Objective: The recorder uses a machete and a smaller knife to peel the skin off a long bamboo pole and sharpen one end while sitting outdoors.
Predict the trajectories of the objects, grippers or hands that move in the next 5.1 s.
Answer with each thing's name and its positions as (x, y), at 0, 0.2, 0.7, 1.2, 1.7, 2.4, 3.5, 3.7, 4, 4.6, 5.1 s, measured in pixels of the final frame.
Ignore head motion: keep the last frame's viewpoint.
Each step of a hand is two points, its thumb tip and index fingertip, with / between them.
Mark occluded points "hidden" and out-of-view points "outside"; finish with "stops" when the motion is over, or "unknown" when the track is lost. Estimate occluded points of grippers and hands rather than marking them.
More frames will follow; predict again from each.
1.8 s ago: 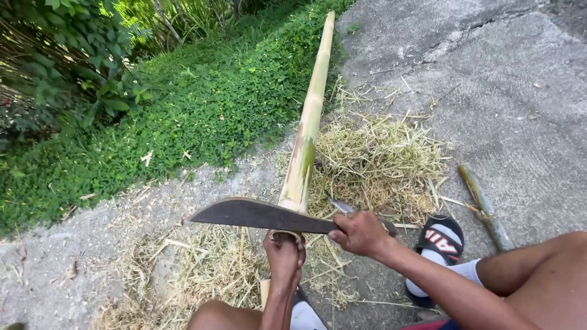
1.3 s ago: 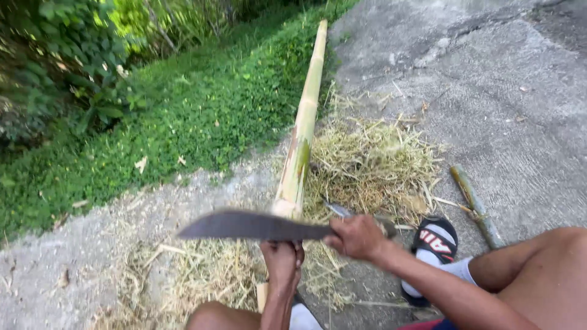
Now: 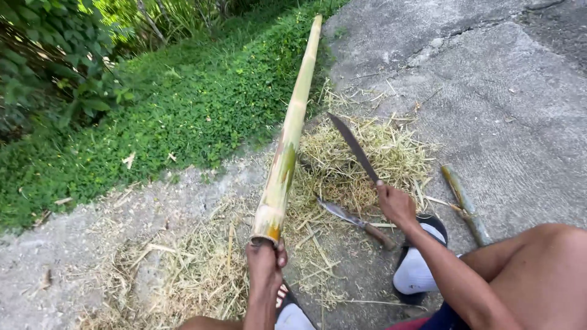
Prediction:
long peeled bamboo pole: (293, 126) (291, 128) (293, 125) (294, 123) (309, 128) (318, 87) (312, 76) stops
dark machete with wrapped handle: (369, 170) (382, 179) (391, 187) stops
smaller knife with wooden handle: (357, 221) (357, 221) (357, 221) (330, 217) (332, 229) (397, 175) (310, 50) (314, 55) (315, 59) (322, 66) (327, 72)
left hand: (273, 237)/(278, 229) (270, 238)/(274, 228) (270, 237)/(259, 212) (265, 242)/(262, 216) (309, 238)/(307, 221) (315, 179)/(307, 168) (327, 165)/(305, 136) (321, 155)/(311, 130) (322, 157)/(319, 137) (320, 155)/(319, 141) (320, 160)/(316, 137)
right hand: (379, 184)/(381, 201) (392, 187)/(400, 204) (394, 205)/(405, 197) (350, 234)/(351, 211) (366, 236)/(360, 214) (429, 163)/(418, 156) (346, 138)/(340, 134) (347, 139)/(338, 133) stops

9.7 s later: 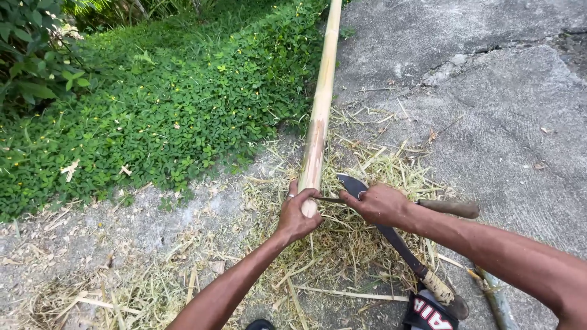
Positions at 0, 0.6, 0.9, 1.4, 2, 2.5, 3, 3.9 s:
left hand: (313, 217)/(318, 198) (313, 220)/(314, 183) (314, 220)/(315, 186) (315, 217)/(318, 194) (314, 217)/(319, 192) (314, 218)/(319, 190) (313, 219)/(317, 198) (315, 221)/(311, 180)

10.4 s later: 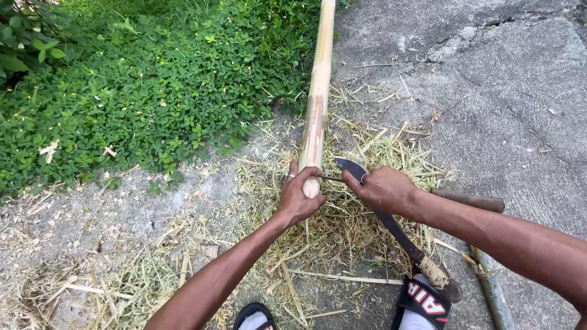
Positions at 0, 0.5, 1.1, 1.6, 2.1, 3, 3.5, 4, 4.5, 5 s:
long peeled bamboo pole: (319, 86) (319, 87) (319, 84) (319, 87) (319, 87) (320, 87) (320, 87) (318, 70) (315, 180) (250, 195)
smaller knife with wooden handle: (410, 192) (407, 186) (408, 188) (404, 189) (409, 182) (410, 189) (409, 197) (474, 183) (524, 280) (401, 278)
left hand: (318, 198)/(321, 174) (315, 202)/(318, 163) (316, 202)/(316, 166) (317, 202)/(317, 168) (319, 204)/(316, 163) (317, 202)/(317, 168) (317, 200)/(322, 179) (314, 201)/(290, 178) (253, 298)/(207, 250) (221, 305)/(172, 284)
right hand: (363, 183)/(344, 167) (363, 182)/(347, 168) (362, 184)/(351, 173) (363, 180)/(346, 166) (364, 184)/(350, 168) (361, 184)/(353, 171) (363, 189)/(349, 176) (460, 174)/(451, 158) (522, 250)/(480, 233) (400, 280)/(382, 291)

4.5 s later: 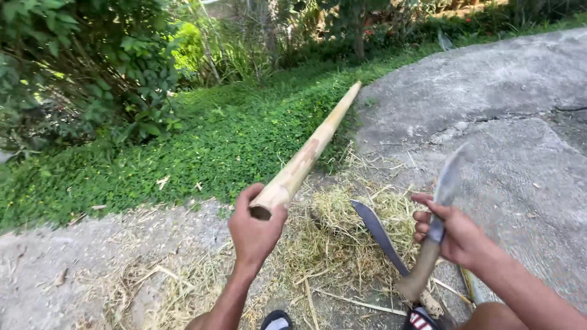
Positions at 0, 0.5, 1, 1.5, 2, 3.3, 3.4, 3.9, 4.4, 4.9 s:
long peeled bamboo pole: (312, 149) (278, 169) (305, 153) (308, 153) (297, 152) (288, 156) (288, 155) (289, 154) (290, 155) (291, 159)
smaller knife with wooden handle: (437, 223) (370, 234) (328, 221) (319, 228) (311, 226) (311, 197) (300, 217) (309, 193) (302, 209) (304, 212)
left hand: (280, 207)/(258, 185) (258, 232)/(231, 219) (292, 247)/(279, 236) (300, 250)/(291, 231) (284, 245)/(268, 226) (269, 241)/(250, 222) (270, 237)/(249, 221) (267, 238)/(251, 222) (274, 241)/(254, 222) (272, 240)/(254, 220)
right hand: (431, 202)/(413, 200) (369, 235)/(359, 246) (331, 227)/(337, 230) (323, 232)/(333, 235) (319, 227)/(328, 233) (315, 197)/(323, 212) (309, 221)/(320, 227) (312, 191)/(319, 209) (308, 214)/(319, 220) (310, 219)/(320, 224)

